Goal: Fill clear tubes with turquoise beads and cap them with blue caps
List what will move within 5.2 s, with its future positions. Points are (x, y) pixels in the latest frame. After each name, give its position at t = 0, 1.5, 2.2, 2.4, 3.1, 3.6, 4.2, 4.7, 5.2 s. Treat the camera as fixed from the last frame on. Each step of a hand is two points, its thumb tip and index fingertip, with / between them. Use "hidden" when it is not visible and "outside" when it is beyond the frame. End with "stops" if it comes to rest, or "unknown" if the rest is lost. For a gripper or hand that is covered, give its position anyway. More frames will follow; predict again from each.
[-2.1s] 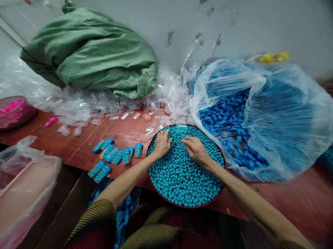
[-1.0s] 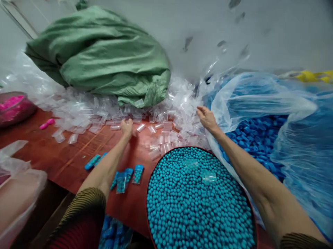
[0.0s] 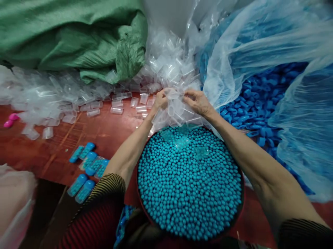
handful of clear tubes: (176, 111) (180, 134) (180, 131) stops
clear plastic tube: hidden hidden (174, 169) (182, 175) (129, 172) (180, 180) (180, 183) (185, 179) (180, 181)
right hand: (180, 97)/(179, 97) (173, 152)/(174, 138) (191, 186)/(187, 179) (186, 182)/(185, 175) (155, 182)/(150, 174) (186, 176)/(176, 167) (178, 159)/(175, 148) (192, 161)/(187, 154) (199, 156)/(193, 149)

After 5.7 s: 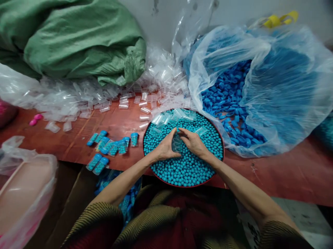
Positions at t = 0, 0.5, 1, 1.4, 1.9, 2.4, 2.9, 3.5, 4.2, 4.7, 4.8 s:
left hand: (181, 156)/(178, 130) (180, 158)/(175, 130) (179, 158)/(176, 130) (178, 158)/(179, 135) (175, 157)/(178, 144) (179, 158)/(177, 142) (176, 159)/(177, 139) (176, 157)/(179, 140) stops
right hand: (181, 137)/(175, 130) (180, 139)/(174, 134) (178, 140)/(173, 137) (182, 142)/(179, 143) (186, 143)/(183, 142) (185, 142)/(180, 132) (180, 137)/(177, 129) (182, 139)/(175, 135) (195, 137)/(196, 131) (188, 134)/(183, 131) (184, 136)/(179, 133)

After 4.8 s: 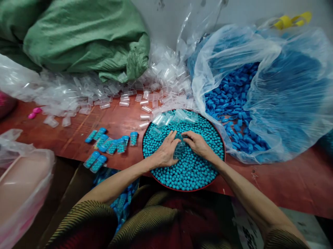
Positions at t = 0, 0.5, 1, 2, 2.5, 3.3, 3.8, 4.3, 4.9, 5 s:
clear plastic tube: (177, 155) (182, 152) (173, 147) (170, 152) (173, 150) (178, 150) (179, 149) (176, 148) (172, 151) (172, 149)
left hand: (176, 159)/(181, 142) (180, 158)/(185, 133) (174, 152)/(176, 128) (169, 160)/(168, 139) (177, 154)/(171, 133) (189, 152)/(182, 133) (190, 158)/(177, 128) (180, 150)/(175, 131) (175, 151)/(171, 142) (175, 151)/(170, 142)
right hand: (184, 138)/(179, 135) (187, 140)/(181, 139) (176, 177)/(172, 176) (197, 131)/(193, 129) (194, 122)/(192, 129) (182, 134)/(178, 129) (191, 122)/(183, 122) (178, 145)/(175, 135) (223, 112)/(219, 111) (219, 104)/(216, 101)

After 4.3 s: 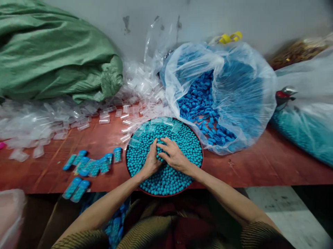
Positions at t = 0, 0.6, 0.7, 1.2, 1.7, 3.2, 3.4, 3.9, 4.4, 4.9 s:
clear plastic tube: (160, 155) (158, 159) (157, 158) (159, 159) (158, 159) (159, 158) (159, 158) (160, 161) (162, 164) (162, 159)
blue cap: hidden hidden hidden hidden hidden (170, 154) (165, 153) (162, 156) stops
handful of blue caps: hidden hidden hidden (188, 113) (178, 128) (173, 135) stops
left hand: (165, 157)/(158, 139) (161, 158)/(156, 150) (160, 158)/(155, 150) (164, 160)/(160, 152) (161, 160)/(156, 155) (161, 159)/(161, 156) (160, 159)/(160, 156) (162, 162)/(163, 154) (163, 161)/(165, 156) (163, 162)/(163, 150)
right hand: (161, 152)/(157, 143) (197, 114)/(195, 113) (193, 107)/(191, 105) (188, 109)/(187, 111) (181, 124)/(178, 122) (174, 156)/(167, 151) (170, 153)/(164, 151) (167, 156)/(165, 156) (167, 163)/(163, 163) (166, 158)/(164, 145)

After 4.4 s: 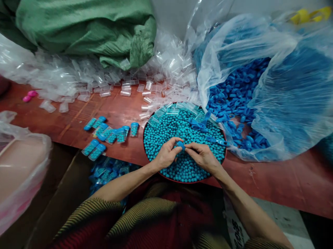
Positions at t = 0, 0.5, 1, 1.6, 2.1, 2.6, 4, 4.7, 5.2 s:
clear plastic tube: (178, 150) (181, 145) (182, 153) (132, 142) stops
blue cap: (180, 145) (182, 143) (182, 143) (136, 138) (133, 139) stops
blue cap: hidden hidden hidden hidden (206, 134) (202, 137) (187, 140) (185, 142) (184, 143)
left hand: (182, 148)/(183, 143) (183, 148)/(183, 136) (183, 147)/(185, 141) (138, 138)/(138, 132) (181, 145)/(179, 139) (183, 147)/(182, 142) (185, 148)/(186, 134) stops
right hand: (186, 150)/(181, 149) (187, 146)/(186, 132) (172, 157)/(183, 138) (191, 146)/(190, 140) (201, 134)/(202, 124) (202, 140)/(200, 135) (191, 143)/(189, 144) (190, 144)/(188, 145) (189, 146)/(186, 147)

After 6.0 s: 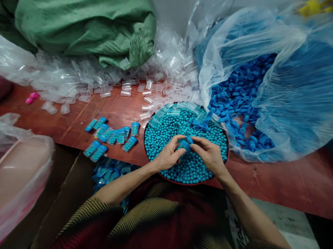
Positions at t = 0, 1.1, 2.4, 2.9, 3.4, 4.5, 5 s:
clear plastic tube: (183, 148) (125, 138) (121, 146) (121, 146) (121, 146) (121, 146) hidden
clear plastic tube: hidden (181, 137) (179, 138) (181, 142) (181, 146) (183, 153) (136, 138)
blue cap: (186, 145) (128, 133) (125, 141) (125, 141) (125, 141) (125, 141) hidden
blue cap: hidden hidden (191, 136) (184, 139) (183, 141) (182, 144) (140, 133)
left hand: (187, 150)/(187, 138) (131, 134)/(130, 126) (181, 138)/(181, 137) (185, 143)/(185, 131) (185, 144)/(185, 139) (186, 146)/(185, 143) (143, 134)/(143, 128)
right hand: (191, 145)/(188, 138) (197, 135)/(194, 130) (195, 138)/(189, 134) (189, 141)/(185, 141) (189, 146)/(184, 145) (173, 158)/(183, 138) (188, 137)/(188, 130)

